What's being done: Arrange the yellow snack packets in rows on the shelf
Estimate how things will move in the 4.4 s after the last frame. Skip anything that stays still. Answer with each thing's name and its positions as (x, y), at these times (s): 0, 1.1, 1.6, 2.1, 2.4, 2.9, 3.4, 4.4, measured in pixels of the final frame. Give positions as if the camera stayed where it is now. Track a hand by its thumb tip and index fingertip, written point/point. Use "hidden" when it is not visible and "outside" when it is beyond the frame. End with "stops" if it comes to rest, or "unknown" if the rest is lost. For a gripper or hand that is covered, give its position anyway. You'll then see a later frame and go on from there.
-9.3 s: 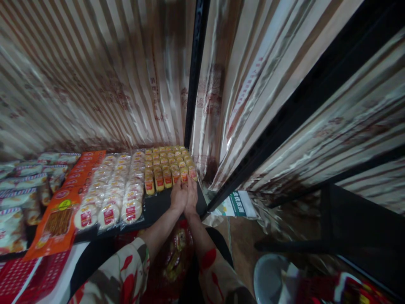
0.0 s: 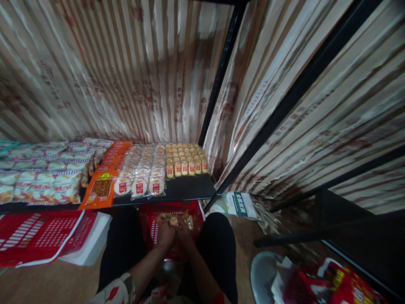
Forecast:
yellow snack packet with red label: (173, 222) (185, 218) (188, 212) (187, 202) (186, 199) (194, 193) (197, 186) (204, 180)
left hand: (171, 226)/(169, 217) (177, 218)/(180, 217) (181, 213)/(184, 212) (181, 204)/(183, 200) (182, 202)/(183, 198) (188, 196)/(190, 191) (192, 189)/(194, 186) (202, 183)/(202, 181)
right hand: (174, 224)/(171, 222) (185, 221)/(185, 214) (190, 215)/(190, 208) (189, 206)/(189, 197) (187, 204)/(189, 195) (193, 198)/(195, 188) (197, 191)/(200, 182) (204, 187)/(208, 178)

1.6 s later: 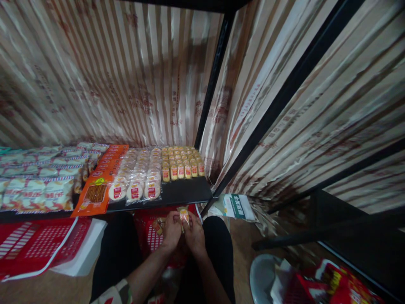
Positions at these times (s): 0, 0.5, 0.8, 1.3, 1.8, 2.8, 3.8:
yellow snack packet with red label: (184, 216) (182, 206) (182, 202) (190, 195) (194, 188) (201, 180) (204, 172)
left hand: (177, 218)/(181, 216) (177, 208)/(179, 204) (178, 205)/(179, 201) (184, 199)/(186, 195) (188, 192)/(190, 189) (198, 186)/(199, 184) (201, 181)/(202, 176)
right hand: (186, 219)/(186, 212) (184, 210)/(185, 200) (183, 208)/(185, 198) (189, 201)/(191, 191) (193, 194)/(196, 185) (200, 190)/(204, 181) (201, 185)/(203, 176)

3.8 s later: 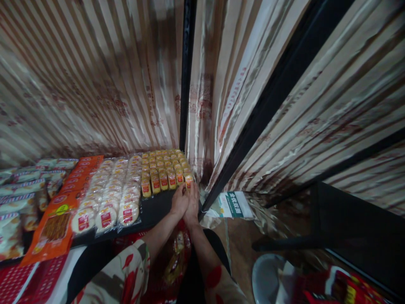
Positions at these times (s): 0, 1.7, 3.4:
left hand: (187, 191)/(188, 184) (186, 192)/(187, 186) (181, 228)/(185, 216)
right hand: (188, 195)/(190, 183) (187, 197)/(188, 185) (171, 227)/(169, 214)

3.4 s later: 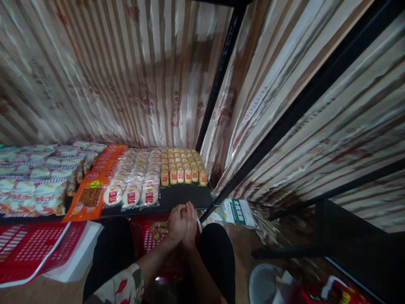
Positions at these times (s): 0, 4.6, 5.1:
yellow snack packet with red label: hidden (163, 238) (168, 232)
right hand: (185, 215)/(183, 204) (168, 245)/(162, 241) (174, 241)/(169, 235)

